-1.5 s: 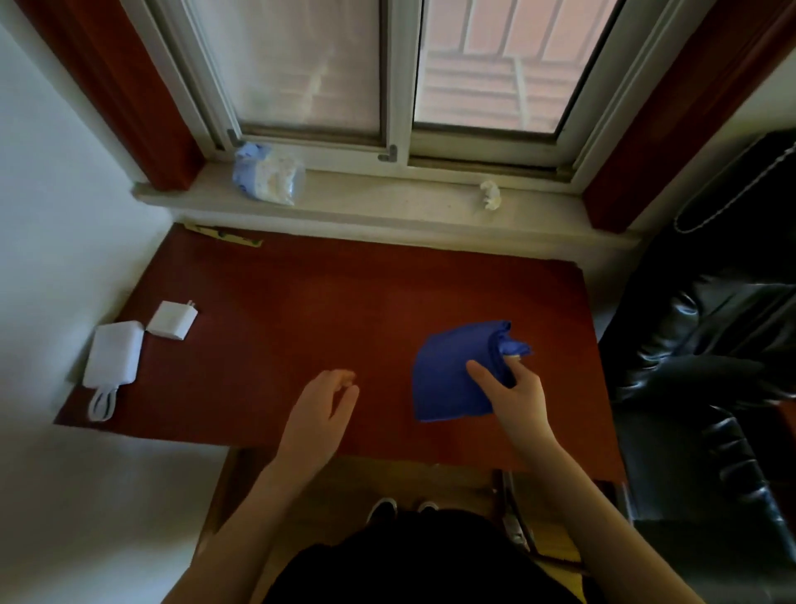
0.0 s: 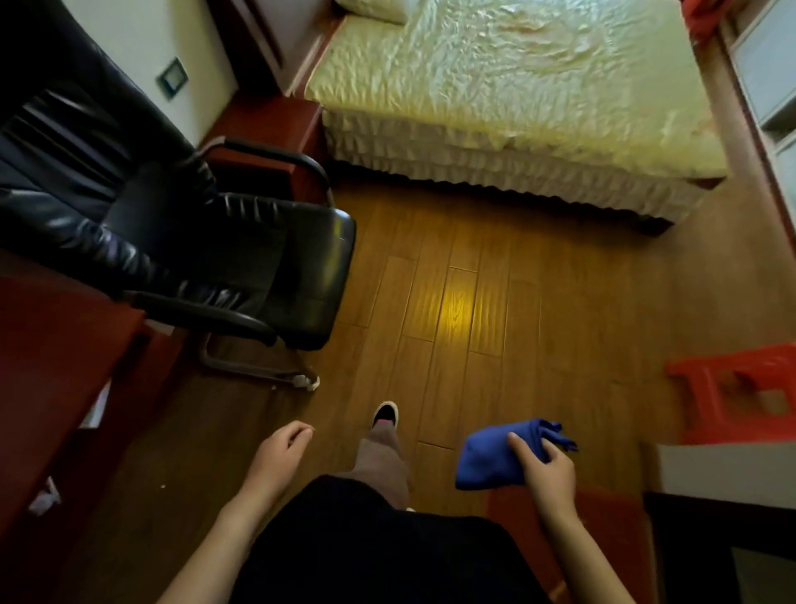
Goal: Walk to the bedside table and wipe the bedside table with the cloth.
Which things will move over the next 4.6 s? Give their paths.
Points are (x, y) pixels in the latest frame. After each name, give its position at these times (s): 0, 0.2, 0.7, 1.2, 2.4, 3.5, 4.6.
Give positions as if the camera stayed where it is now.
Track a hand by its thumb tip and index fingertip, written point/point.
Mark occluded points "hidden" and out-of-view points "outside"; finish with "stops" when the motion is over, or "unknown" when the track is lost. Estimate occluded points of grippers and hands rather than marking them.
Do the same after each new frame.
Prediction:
blue cloth: (507, 455) (478, 356) (511, 188) (481, 80) (269, 76) (211, 151) (260, 139)
left hand: (309, 428)/(320, 433) (310, 373)/(318, 379) (380, 183)/(385, 191) (372, 123)/(381, 126) (256, 125)/(240, 138) (260, 163)/(248, 168) (261, 167)/(250, 170)
right hand: (512, 437)/(514, 435) (485, 345)/(485, 342) (519, 177)/(521, 176) (479, 72)/(480, 76) (268, 73)/(270, 72) (218, 163)/(200, 164) (265, 153)/(248, 148)

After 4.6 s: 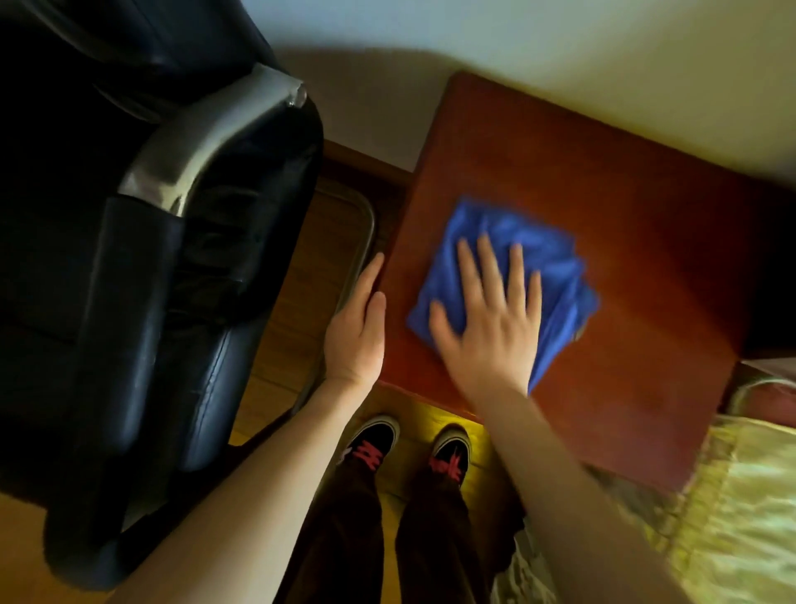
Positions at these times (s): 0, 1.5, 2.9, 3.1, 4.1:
blue cloth: (501, 289) (602, 293) (730, 238) (712, 290) (535, 368)
left hand: (376, 292)/(379, 257) (382, 292)/(386, 271) stops
right hand: (439, 307)/(468, 250) (535, 299)/(570, 250) (707, 218)/(751, 181) (665, 293)/(701, 251) (465, 393)/(486, 335)

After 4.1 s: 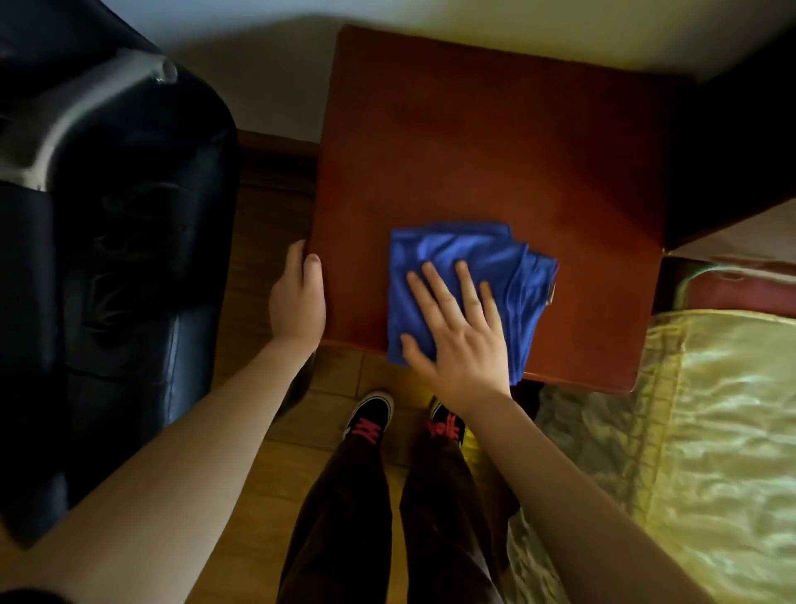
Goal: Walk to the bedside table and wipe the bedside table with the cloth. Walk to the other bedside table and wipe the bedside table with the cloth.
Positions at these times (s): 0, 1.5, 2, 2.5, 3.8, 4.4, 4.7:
blue cloth: (468, 296) hidden hidden hidden outside hidden hidden
left hand: (311, 250)/(313, 237) outside unknown

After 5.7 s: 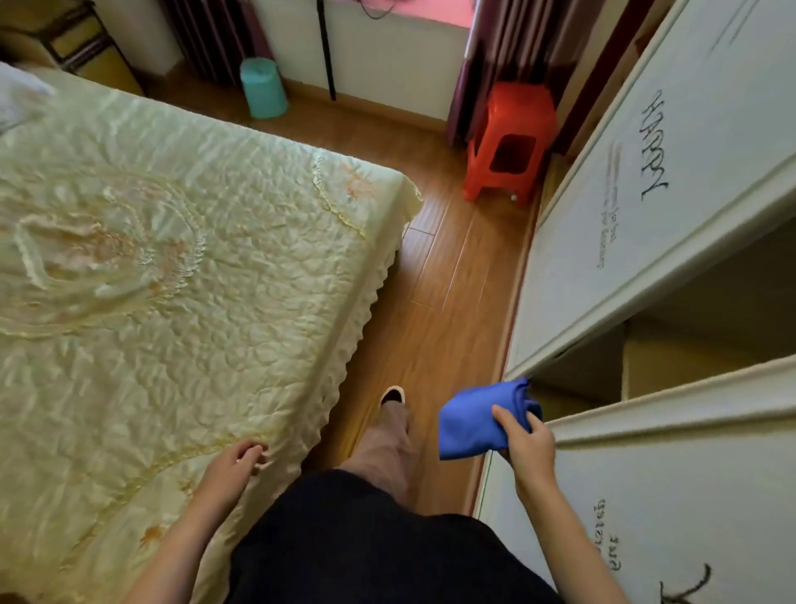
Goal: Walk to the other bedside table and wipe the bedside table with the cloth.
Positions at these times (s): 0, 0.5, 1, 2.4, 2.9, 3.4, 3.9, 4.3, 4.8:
blue cloth: (485, 418) (548, 259) (548, 132) outside outside outside outside outside outside
left hand: (257, 452)/(271, 457) (368, 205)/(377, 210) (416, 131)/(425, 134) (373, 16)/(377, 15) (318, 20)/(323, 19) outside outside outside outside
right hand: (494, 411)/(499, 407) (558, 250)/(563, 256) (554, 124)/(557, 127) outside outside outside outside outside outside

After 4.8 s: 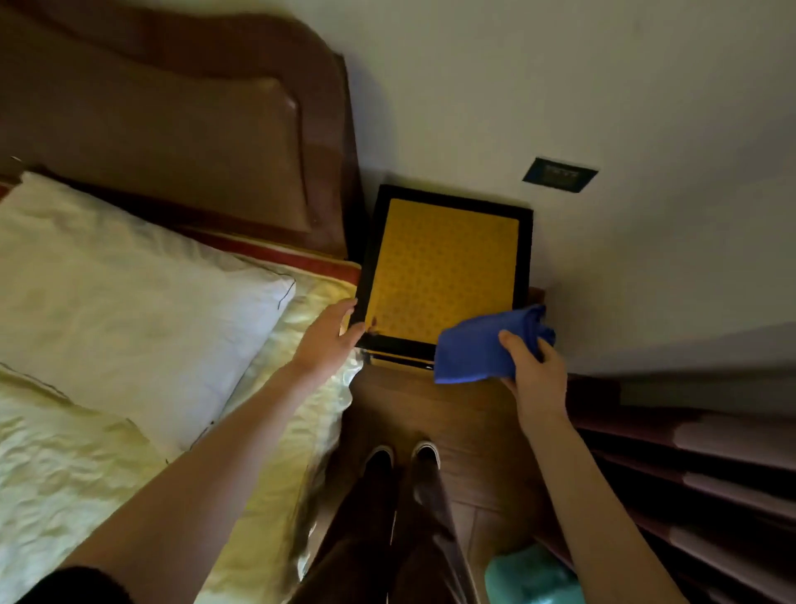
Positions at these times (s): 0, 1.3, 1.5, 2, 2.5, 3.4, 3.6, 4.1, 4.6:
blue cloth: (489, 346) (495, 267) (482, 340) (444, 208) (409, 300) (482, 300) (427, 322) (424, 257) (433, 305)
left hand: (363, 325)/(356, 302) (359, 296)/(359, 299) (358, 295)/(358, 298) (358, 296)/(360, 300) (352, 295)/(363, 298) (355, 296)/(364, 305) (354, 295)/(363, 302) (355, 296)/(364, 302) (360, 310)/(363, 307)
right hand: (499, 333)/(507, 325) (466, 271)/(479, 247) (447, 354)/(455, 323) (412, 207)/(422, 187) (382, 317)/(375, 292) (449, 310)/(461, 281) (394, 336)/(396, 307) (395, 261)/(401, 237) (435, 318)/(482, 312)

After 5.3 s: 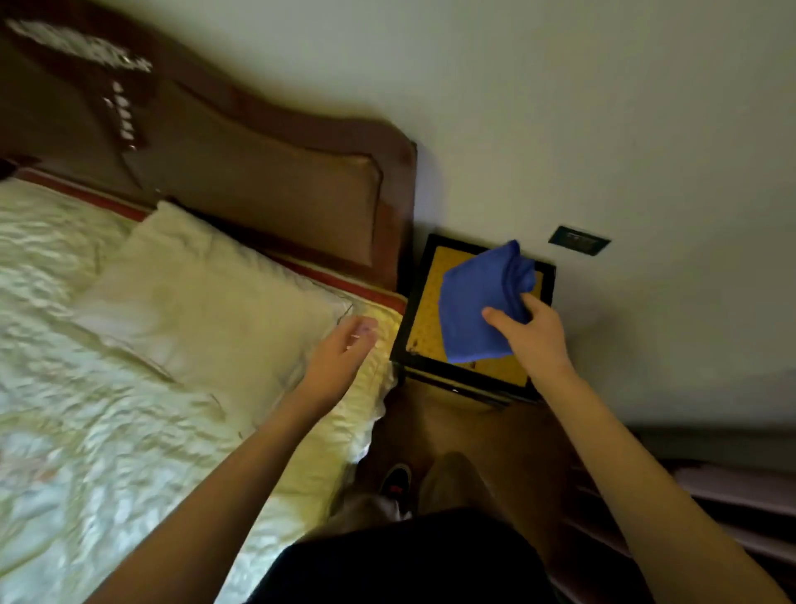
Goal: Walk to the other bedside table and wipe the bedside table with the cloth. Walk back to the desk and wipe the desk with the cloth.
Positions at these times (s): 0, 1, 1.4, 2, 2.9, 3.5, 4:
blue cloth: (484, 303) outside outside outside hidden hidden hidden
left hand: (377, 334)/(381, 332) outside outside outside unknown
right hand: (484, 311)/(491, 299) outside outside outside unknown

